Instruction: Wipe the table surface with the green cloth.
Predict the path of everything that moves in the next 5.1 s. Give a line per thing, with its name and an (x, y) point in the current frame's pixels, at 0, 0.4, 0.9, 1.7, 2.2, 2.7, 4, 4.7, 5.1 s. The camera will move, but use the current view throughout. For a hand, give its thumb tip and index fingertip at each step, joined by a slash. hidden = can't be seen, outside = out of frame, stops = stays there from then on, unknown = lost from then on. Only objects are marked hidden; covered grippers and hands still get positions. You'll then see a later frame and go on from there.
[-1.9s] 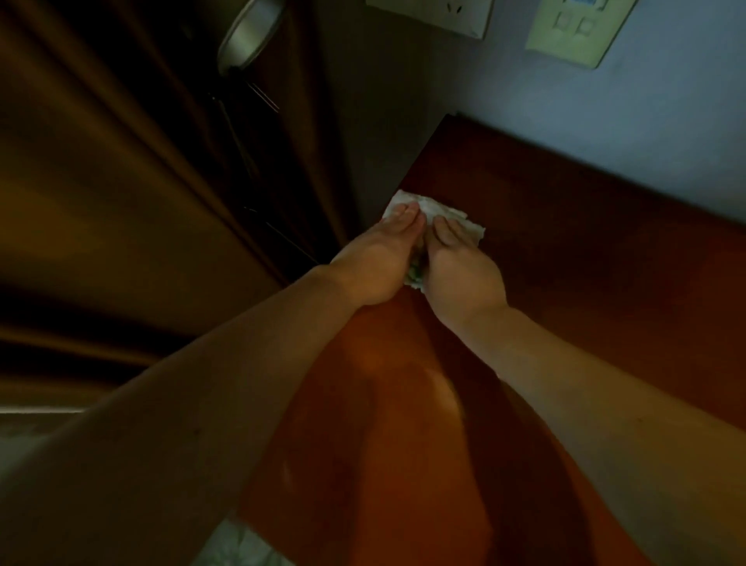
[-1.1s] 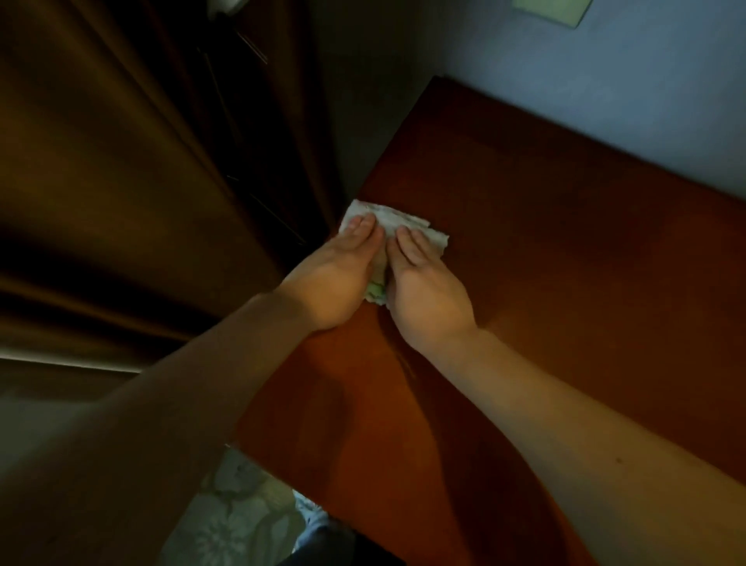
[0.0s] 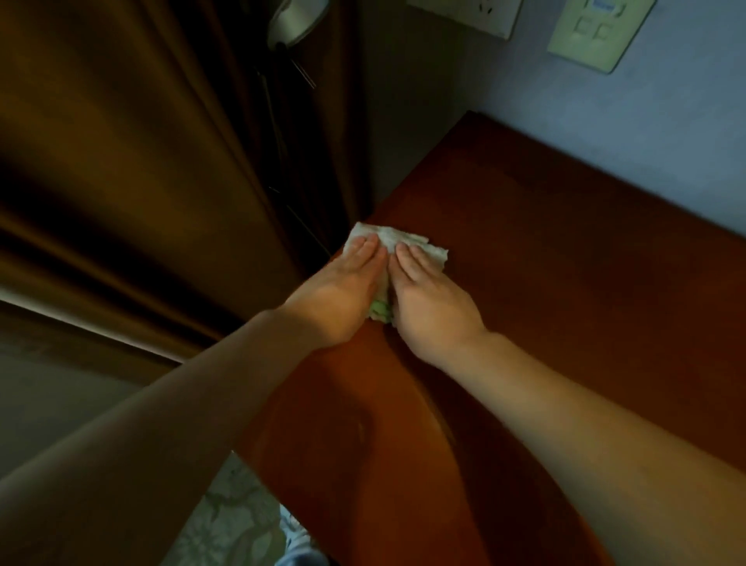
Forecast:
green and beige cloth: (390, 266) (376, 293) (370, 284) (356, 313) (346, 328) (337, 331) (321, 364) (293, 371) (288, 374)
left hand: (374, 281)/(380, 236) (359, 310)/(363, 262) (351, 297)/(360, 254) (345, 326)/(349, 279) (322, 336)/(331, 286) (315, 336)/(325, 295) (295, 373)/(312, 329) unknown
right hand: (392, 297)/(392, 240) (374, 327)/(378, 265) (363, 313)/(372, 253) (351, 350)/(354, 282) (345, 361)/(343, 294) (341, 363)/(333, 296) (333, 384)/(320, 328) (309, 390)/(293, 327) (306, 399)/(286, 336)

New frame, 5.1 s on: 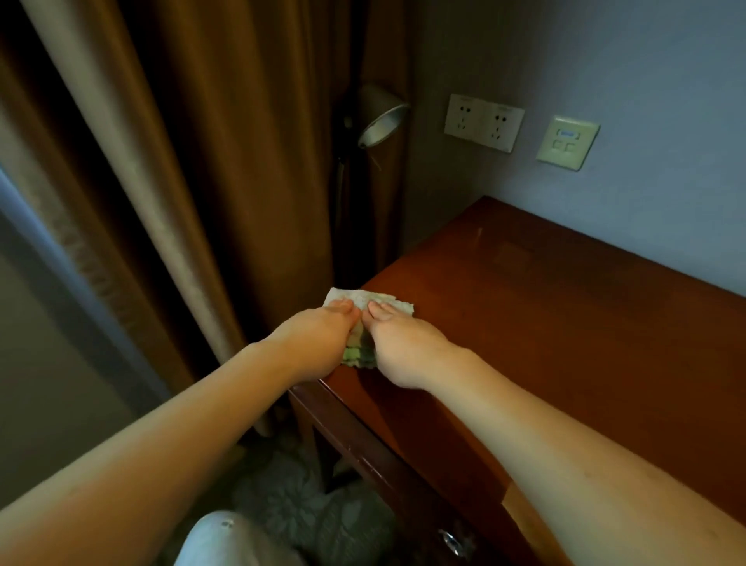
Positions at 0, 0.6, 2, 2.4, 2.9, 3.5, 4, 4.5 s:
green and beige cloth: (362, 326) (342, 335) (367, 374) (388, 383) (413, 398) (415, 402) (415, 407) (426, 406)
left hand: (343, 327)/(358, 300) (325, 333)/(339, 308) (375, 397)/(369, 366) (397, 409)/(390, 379) (434, 411)/(416, 411) (408, 369)/(455, 372) (405, 372)/(454, 389) (394, 378)/(452, 387)
right hand: (378, 341)/(366, 294) (364, 345)/(340, 301) (393, 365)/(360, 359) (414, 377)/(378, 371) (431, 383)/(397, 380) (401, 430)/(397, 421) (396, 423)/(404, 405) (435, 429)/(434, 395)

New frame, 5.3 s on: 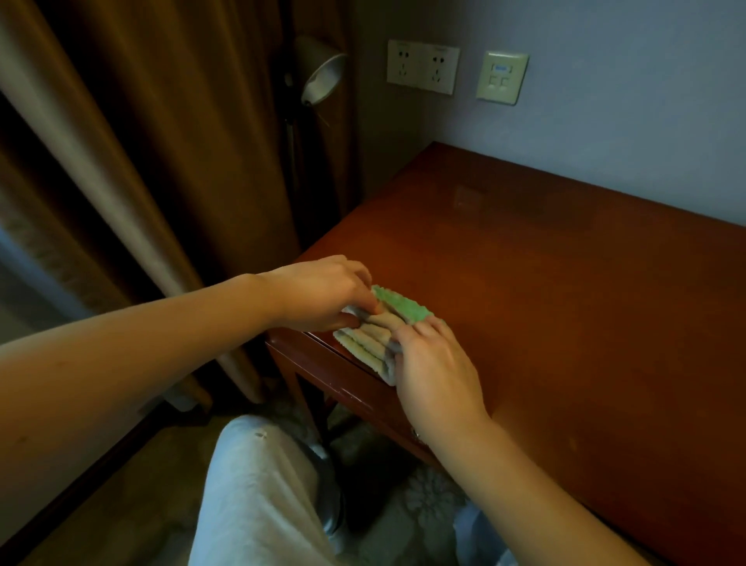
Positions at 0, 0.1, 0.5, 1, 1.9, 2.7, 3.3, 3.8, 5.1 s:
green and beige cloth: (384, 333) (388, 331) (399, 325) (407, 284) (420, 293) (417, 279) (417, 310) (418, 280) (428, 270)
left hand: (361, 323)/(386, 311) (364, 319)/(385, 310) (376, 314)/(399, 300) (393, 272)/(405, 266) (391, 285)/(400, 288) (403, 276)/(418, 263) (401, 300)/(412, 291) (402, 274)/(415, 266) (411, 258)/(420, 250)
right hand: (389, 343)/(389, 321) (390, 341)/(388, 321) (406, 340)/(397, 330) (428, 289)/(415, 294) (444, 302)/(432, 317) (434, 291)/(424, 292) (438, 320)/(420, 316) (437, 288)/(429, 298) (444, 278)/(428, 276)

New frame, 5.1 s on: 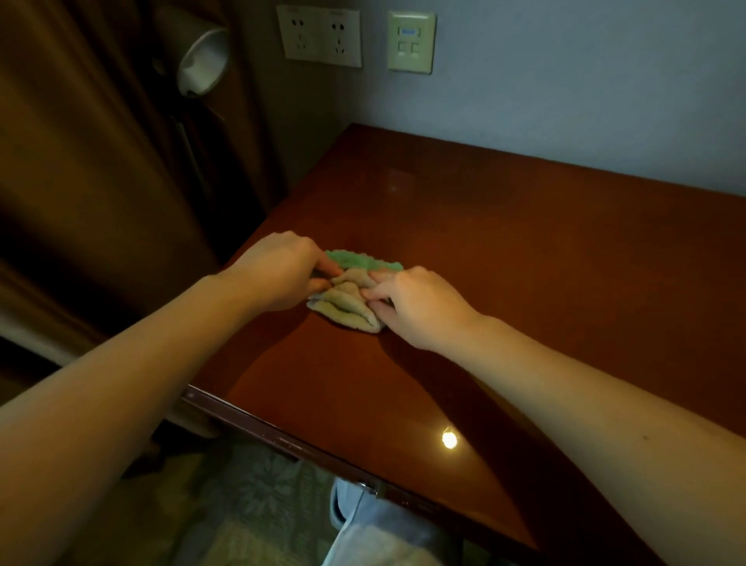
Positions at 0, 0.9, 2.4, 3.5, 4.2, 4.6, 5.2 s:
green and beige cloth: (353, 288) (366, 257) (374, 247) (379, 241) (380, 227) stops
left hand: (332, 278)/(342, 265) (350, 249)/(357, 239) (359, 243)/(370, 230) (361, 228)/(371, 223) (381, 227)/(390, 217) (377, 229)/(385, 223) (375, 231)/(384, 224)
right hand: (370, 297)/(354, 296) (384, 262)/(379, 277) (390, 250)/(383, 266) (399, 246)/(396, 259) (391, 232)/(377, 230) (392, 233)/(392, 247) (391, 231)/(400, 248)

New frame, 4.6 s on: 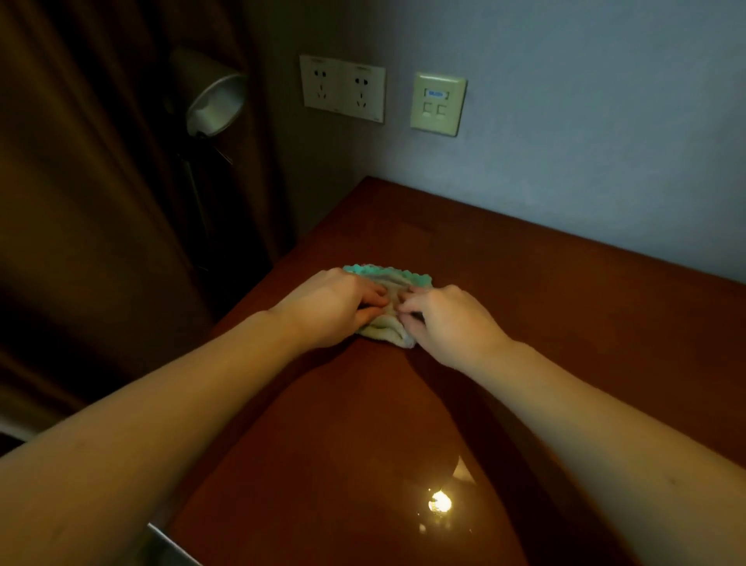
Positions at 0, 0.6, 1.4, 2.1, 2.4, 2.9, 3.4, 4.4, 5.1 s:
green and beige cloth: (389, 303) (391, 303) (395, 293) (400, 274) (401, 280) (403, 267) (411, 270) (416, 261) (417, 265)
left hand: (385, 309)/(395, 299) (383, 309)/(394, 299) (389, 294)/(399, 284) (396, 278)/(408, 268) (396, 283)/(409, 270) (399, 266)/(409, 257) (407, 268)/(419, 244) (410, 261)/(421, 239) (412, 263)/(422, 246)
right hand: (402, 315)/(401, 329) (402, 312)/(410, 333) (399, 308)/(409, 316) (407, 287)/(405, 255) (409, 289)/(405, 258) (408, 272)/(410, 244) (404, 286)/(414, 254) (417, 276)/(421, 245) (418, 279)/(423, 249)

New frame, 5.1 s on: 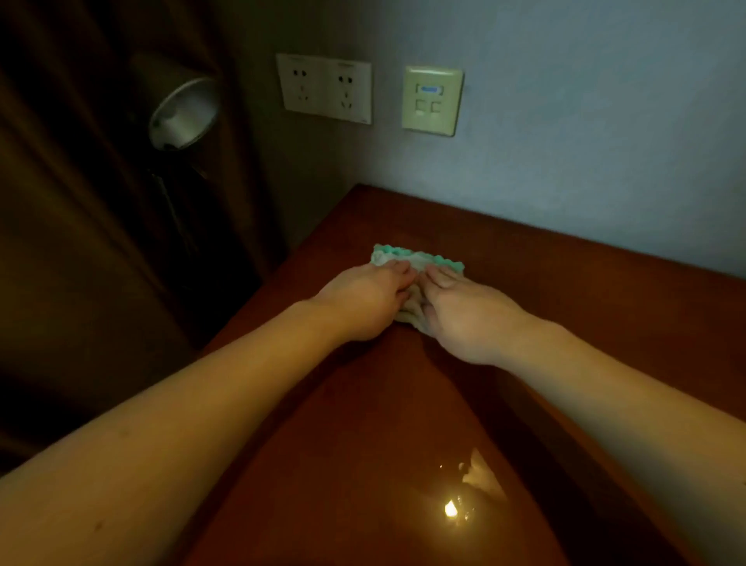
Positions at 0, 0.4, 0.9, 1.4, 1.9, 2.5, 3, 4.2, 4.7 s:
green and beige cloth: (415, 286) (414, 280) (417, 271) (416, 254) (423, 238) (426, 247) (426, 241) (480, 228) (495, 232)
left hand: (409, 284)/(419, 263) (400, 287)/(415, 260) (408, 271)/(421, 241) (402, 263)/(419, 234) (408, 250)/(425, 218) (410, 260)/(427, 227) (409, 257)/(429, 222) (467, 227)/(480, 211) (484, 235)/(497, 209)
right hand: (416, 303)/(421, 266) (420, 303)/(418, 261) (423, 291)/(422, 250) (416, 277)/(418, 236) (426, 258)/(431, 222) (434, 272)/(436, 233) (437, 264)/(437, 225) (488, 245)/(488, 214) (494, 254)/(502, 221)

